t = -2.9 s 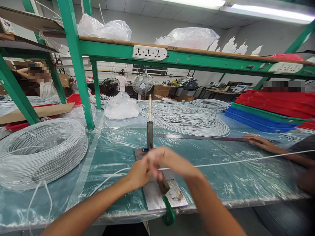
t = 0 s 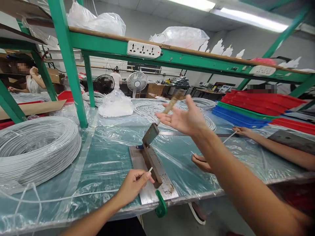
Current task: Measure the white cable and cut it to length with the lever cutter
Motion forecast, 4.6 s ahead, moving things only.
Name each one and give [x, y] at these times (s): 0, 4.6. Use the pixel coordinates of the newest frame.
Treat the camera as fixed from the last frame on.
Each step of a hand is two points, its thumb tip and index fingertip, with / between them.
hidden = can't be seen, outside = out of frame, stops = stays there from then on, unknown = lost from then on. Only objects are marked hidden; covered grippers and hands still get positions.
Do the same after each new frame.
cutter lever with brass-coloured handle: [169, 107] [144, 106]
white cable: [138, 179] [136, 168]
left hand: [151, 171]/[154, 185] [150, 169]/[151, 172]
right hand: [187, 94]/[161, 104] [140, 152]/[136, 159]

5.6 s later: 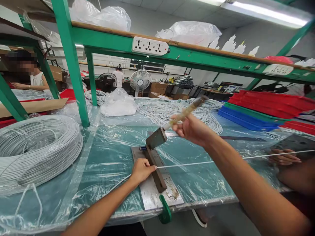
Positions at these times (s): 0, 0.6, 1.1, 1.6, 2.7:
cutter lever with brass-coloured handle: [182, 116] [212, 213] [212, 219] [198, 220] hidden
white cable: [148, 169] [148, 169] [148, 169] [148, 169] [140, 191]
left hand: [158, 167]/[149, 170] [157, 167]/[148, 170] [156, 167]/[149, 171] [159, 166]/[148, 171] [148, 181]/[148, 198]
right hand: [180, 111]/[172, 120] [186, 199]/[186, 200] [189, 206]/[190, 204] [181, 216]/[178, 206] unknown

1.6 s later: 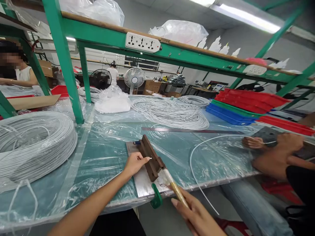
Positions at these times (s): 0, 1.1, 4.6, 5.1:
cutter lever with brass-coloured handle: [181, 199] hidden [145, 102] [145, 102]
white cable: [140, 161] [132, 178] [128, 164] [128, 161]
left hand: [150, 157]/[141, 163] [139, 169]/[140, 184] [142, 173]/[141, 166] [148, 158]/[143, 165]

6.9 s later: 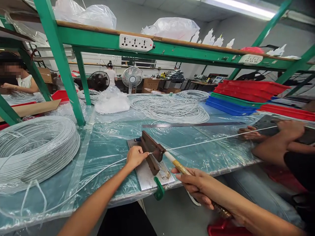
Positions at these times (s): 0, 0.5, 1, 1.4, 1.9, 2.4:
cutter lever with brass-coloured handle: [192, 180] [190, 180] [184, 188] [180, 118] [141, 99] [139, 100]
white cable: [141, 155] [142, 155] [139, 155] [135, 160] [132, 163] [127, 160]
left hand: [148, 153]/[141, 156] [149, 152]/[142, 156] [148, 150]/[139, 156] [144, 154]/[144, 162] [140, 157]/[143, 165] [132, 150]/[138, 159]
right hand: [176, 177]/[172, 171] [176, 176]/[175, 173] [171, 188]/[168, 182] [188, 103]/[164, 116] [139, 93]/[136, 96] [137, 104]/[139, 101]

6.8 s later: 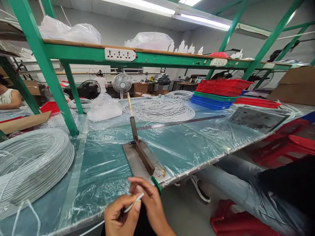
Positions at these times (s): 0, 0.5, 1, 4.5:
white cable: [129, 208] [133, 210] [135, 203] hidden
right hand: [135, 190]/[128, 182] [141, 200]/[138, 201] [142, 195]/[138, 194] [122, 134]/[120, 139]

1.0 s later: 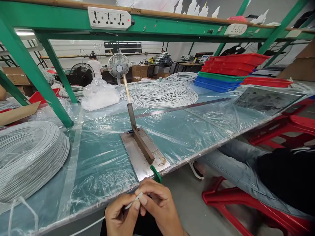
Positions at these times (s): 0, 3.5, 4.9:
cutter lever with brass-coloured handle: [127, 90] [127, 90] [183, 149]
white cable: [131, 205] hidden [131, 150]
right hand: [140, 195]/[135, 195] [116, 125]/[114, 132] [169, 143]/[163, 137]

